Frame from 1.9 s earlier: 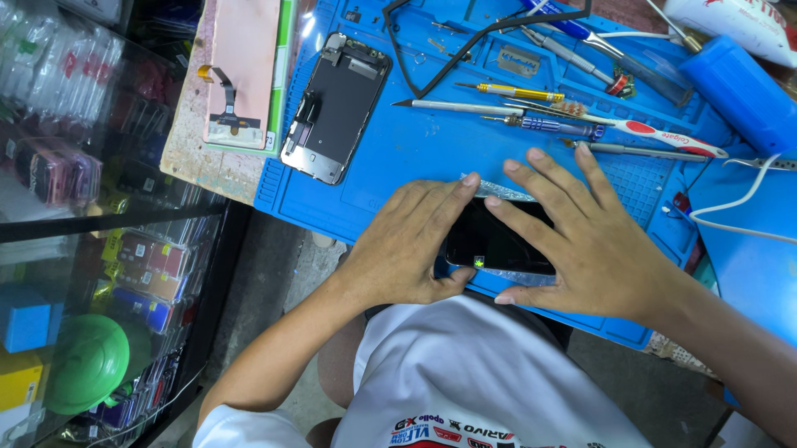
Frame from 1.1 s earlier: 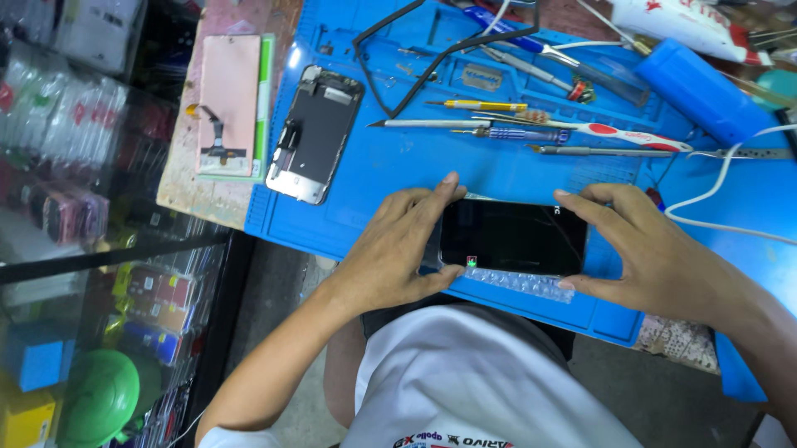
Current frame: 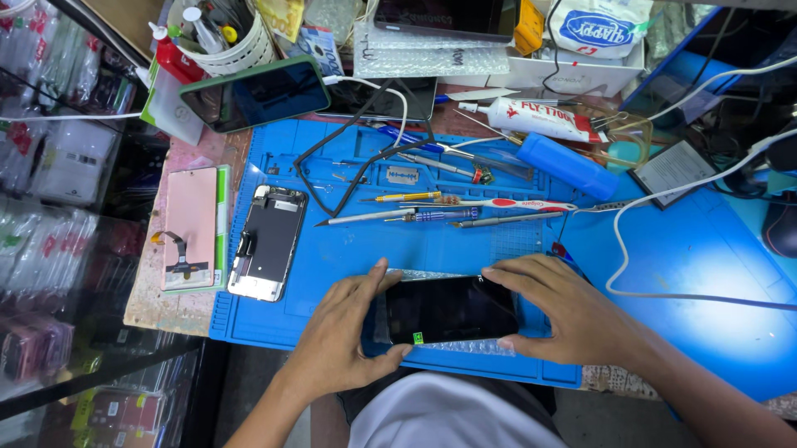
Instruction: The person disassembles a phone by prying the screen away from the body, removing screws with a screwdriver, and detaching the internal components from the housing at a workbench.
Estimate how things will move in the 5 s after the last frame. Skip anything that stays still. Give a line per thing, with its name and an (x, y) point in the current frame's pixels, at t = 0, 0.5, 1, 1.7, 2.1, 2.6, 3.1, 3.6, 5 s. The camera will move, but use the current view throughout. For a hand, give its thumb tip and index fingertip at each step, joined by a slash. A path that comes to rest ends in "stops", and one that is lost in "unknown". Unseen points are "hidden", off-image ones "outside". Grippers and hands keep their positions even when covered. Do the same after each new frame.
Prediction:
phone screen with red sticker: (451, 310) (445, 292) (448, 281) (461, 279) (457, 292) (460, 287) (449, 276) stops
curved metal tweezers: (438, 204) (438, 204) (438, 204) hidden hidden hidden hidden (502, 306) (512, 294)
left hand: (404, 353)/(382, 257) (397, 315)/(393, 275) (377, 289)/(399, 273) (399, 290)/(412, 280) (425, 317)/(424, 280) (427, 310)/(426, 279) (416, 282)/(422, 270) (409, 268)/(413, 261) (409, 271)/(414, 266)
right hand: (507, 348)/(488, 275) (507, 300)/(486, 266) (510, 285)/(488, 251) (559, 267)/(550, 243) (449, 220)/(445, 208) (443, 190)/(445, 176) (542, 290)/(543, 278) (498, 319)/(498, 299) (504, 304)/(482, 290)

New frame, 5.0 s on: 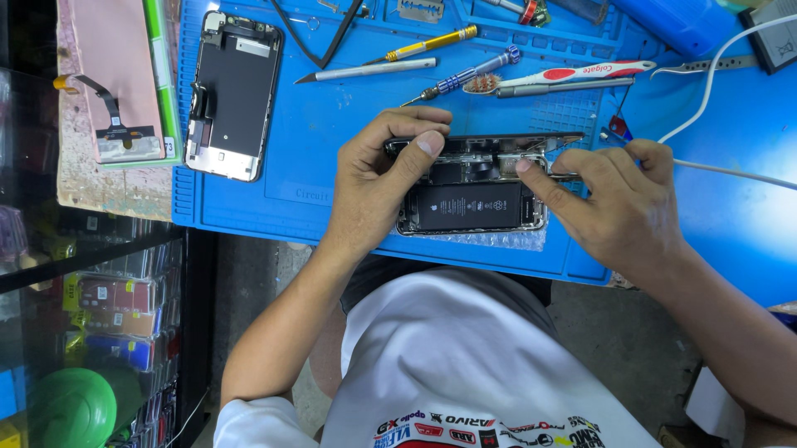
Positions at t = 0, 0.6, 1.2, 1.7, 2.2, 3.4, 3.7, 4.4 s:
phone screen with red sticker: (486, 144) (486, 144) (485, 141) (488, 145) (491, 148) (505, 135) stops
curved metal tweezers: (558, 177) (531, 178) (544, 191) (606, 162) (600, 136) (541, 183) (537, 184) (554, 182)
left hand: (435, 142)/(441, 135) (436, 143)/(442, 135) (435, 140)/(440, 133) (429, 145)/(435, 139) (434, 156)/(440, 146) (452, 131)/(454, 132) stops
right hand: (546, 190)/(524, 171) (538, 196)/(531, 168) (556, 199)/(560, 184) (609, 175)/(617, 154) (606, 160)/(611, 137) (541, 203)/(540, 185) (539, 203)/(534, 185) (543, 194)/(534, 173)

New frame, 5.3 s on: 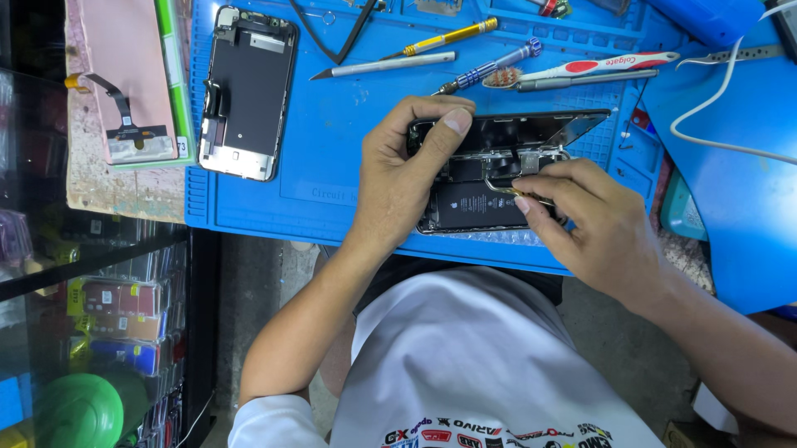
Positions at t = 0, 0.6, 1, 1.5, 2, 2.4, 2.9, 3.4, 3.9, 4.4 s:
phone screen with red sticker: (513, 131) (511, 134) (512, 129) (510, 131) (510, 112) (354, 62) (280, 174) (463, 178) (488, 179) (498, 181)
phone body with battery: (486, 203) (486, 203) (486, 203) (486, 203) (486, 203) (486, 203) (481, 190) (671, 166) (737, 247) (758, 153)
curved metal tweezers: (526, 195) (517, 192) (529, 184) (525, 187) (516, 183) (586, 114) (605, 124) stops
left hand: (460, 121)/(466, 113) (461, 122)/(467, 114) (460, 118)/(466, 111) (456, 117)/(464, 111) (448, 111)/(459, 105) (243, 86)/(261, 77) (178, 173)/(207, 174) (384, 141)/(398, 149) (442, 160)/(417, 138) (447, 231)/(411, 115)
right hand: (523, 207)/(520, 185) (523, 206)/(520, 187) (525, 192)/(522, 172) (522, 196)/(520, 174) (529, 199)/(530, 185) (589, 133)/(598, 115) (502, 238)/(508, 140) (650, 228)/(754, 138) (718, 289)/outside (685, 213)/(687, 183)

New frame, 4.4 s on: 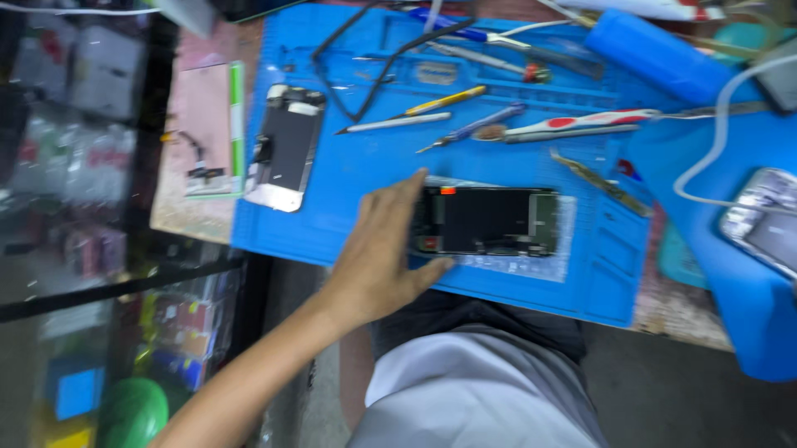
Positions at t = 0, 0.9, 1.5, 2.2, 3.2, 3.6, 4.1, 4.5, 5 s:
phone screen with red sticker: (486, 221) (488, 227) (488, 227) (460, 203) (557, 264) (484, 182) (502, 136) (474, 241) (473, 236)
phone body with battery: (772, 224) (733, 212) stops
phone screen with silver bracket: (285, 148) (307, 147) (289, 158) (326, 164) (411, 222) (394, 273) (421, 209) (438, 163) (434, 162)
bubble wrap sheet: (496, 231) (496, 231) (496, 231) (464, 209) (554, 260) (482, 185) (501, 140) (474, 246) (479, 241)
left hand: (450, 265)/(424, 169) (336, 161)/(262, 85) (280, 142)/(266, 107) (298, 179)/(272, 138) (356, 207)/(363, 190) (342, 245)/(356, 231) (365, 195)/(375, 179) (382, 156)/(388, 136) (392, 198)/(368, 131)
right hand: (706, 279)/(710, 251) outside/(366, 447) outside/(382, 442) (481, 263)/(504, 177) (574, 299)/(586, 217) (510, 225)/(507, 148) (524, 192)/(521, 100) (495, 283)/(485, 205) (531, 233)/(536, 180)

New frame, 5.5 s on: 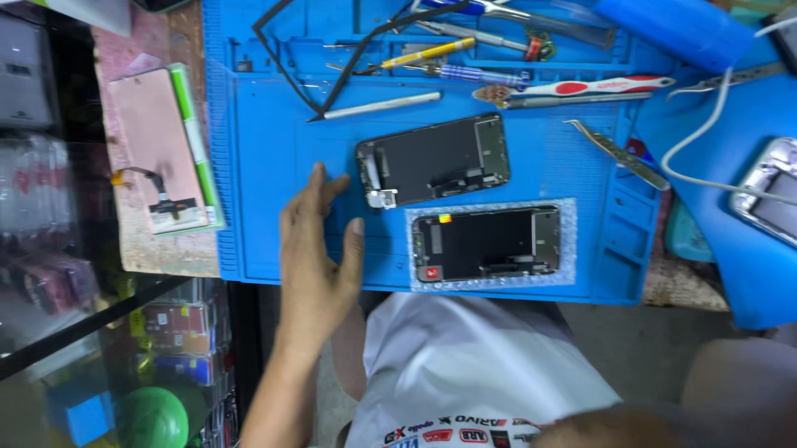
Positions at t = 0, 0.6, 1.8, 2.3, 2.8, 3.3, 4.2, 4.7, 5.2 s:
phone screen with silver bracket: (433, 161) (433, 161) (438, 168) (305, 170) (377, 212) (379, 215) (387, 217) (391, 213) (483, 158)
left hand: (359, 225)/(326, 168) (382, 241)/(363, 186) (385, 212)/(366, 144) (295, 169)/(279, 120) (354, 216)/(349, 143) (365, 214)/(353, 151) (373, 214)/(364, 155) (374, 210)/(364, 154) (397, 253)/(330, 155)

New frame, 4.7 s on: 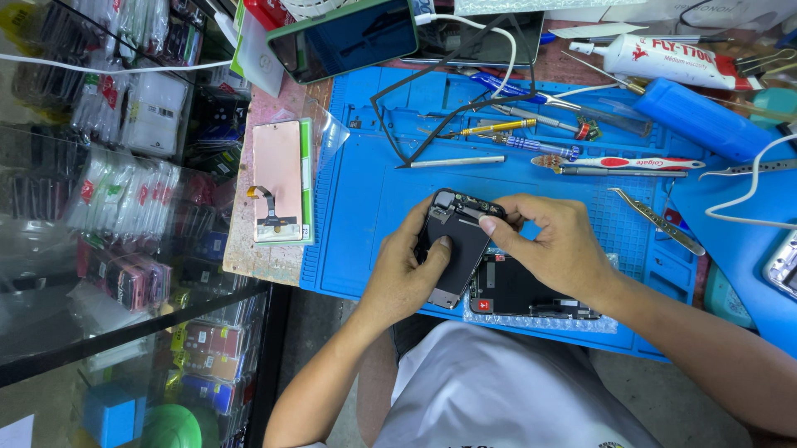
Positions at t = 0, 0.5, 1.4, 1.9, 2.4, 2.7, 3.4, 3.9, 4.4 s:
phone screen with silver bracket: (456, 246) (536, 212) (523, 219) stops
silver screwdriver with red cap: (545, 119) (545, 119) (545, 119) (545, 119) (522, 124) (566, 135) (496, 196) (487, 205) (517, 180)
left hand: (445, 239)/(442, 195) (466, 272)/(420, 190) (484, 326)/(450, 230) (489, 324)/(444, 230) (482, 319)/(437, 235) (451, 288)/(428, 242) (473, 290)/(459, 242) unknown
right hand: (488, 223)/(487, 206) (586, 202)/(564, 181) (594, 169)/(599, 159) (554, 139)/(556, 128) (554, 135)/(565, 124) (583, 136)/(585, 128) (489, 209)/(493, 183) (488, 221)/(488, 194) (524, 185)/(533, 158)

